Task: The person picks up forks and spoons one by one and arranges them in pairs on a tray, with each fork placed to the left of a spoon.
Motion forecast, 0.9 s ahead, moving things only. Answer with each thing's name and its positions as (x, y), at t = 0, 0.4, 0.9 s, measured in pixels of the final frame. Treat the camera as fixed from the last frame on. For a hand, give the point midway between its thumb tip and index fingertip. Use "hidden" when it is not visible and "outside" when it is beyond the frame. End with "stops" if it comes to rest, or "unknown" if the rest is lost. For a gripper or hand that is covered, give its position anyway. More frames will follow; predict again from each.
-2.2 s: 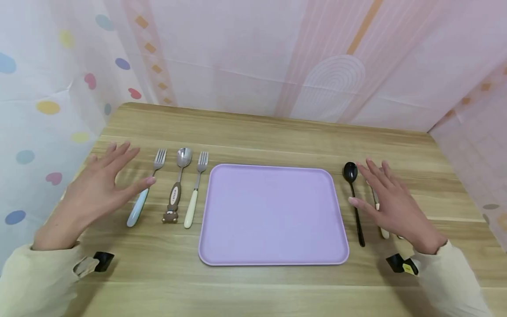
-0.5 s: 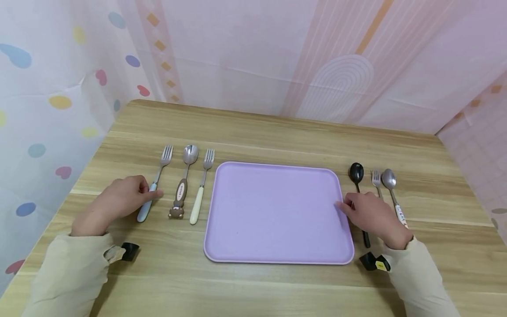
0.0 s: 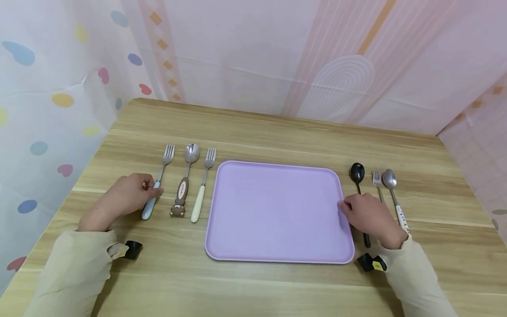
blue-handled fork: (158, 183) (159, 184) (171, 180)
left hand: (147, 192) (148, 193) (161, 191)

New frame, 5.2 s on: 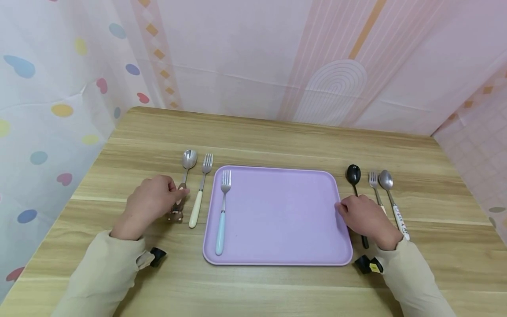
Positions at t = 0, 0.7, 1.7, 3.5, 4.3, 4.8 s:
spoon with brown bear handle: (183, 186) (183, 186) (184, 188) (240, 191) (242, 199) (240, 205)
left hand: (171, 196) (172, 194) (174, 195) (227, 199) (230, 209) (228, 216)

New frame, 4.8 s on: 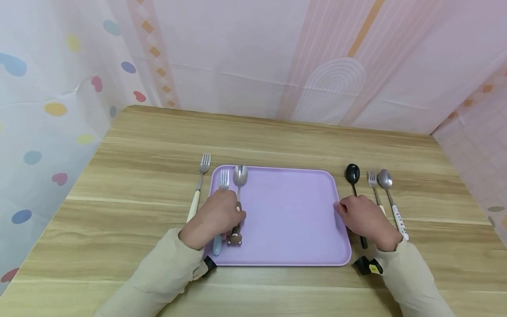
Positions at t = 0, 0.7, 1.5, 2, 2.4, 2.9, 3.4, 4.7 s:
cream-handled fork: (198, 190) (198, 190) (198, 190) (198, 190) (198, 190) (198, 190) (199, 190) (231, 189)
left hand: (226, 217) (228, 215) (223, 214) (216, 203) (194, 191) (186, 194) (185, 197) (218, 192)

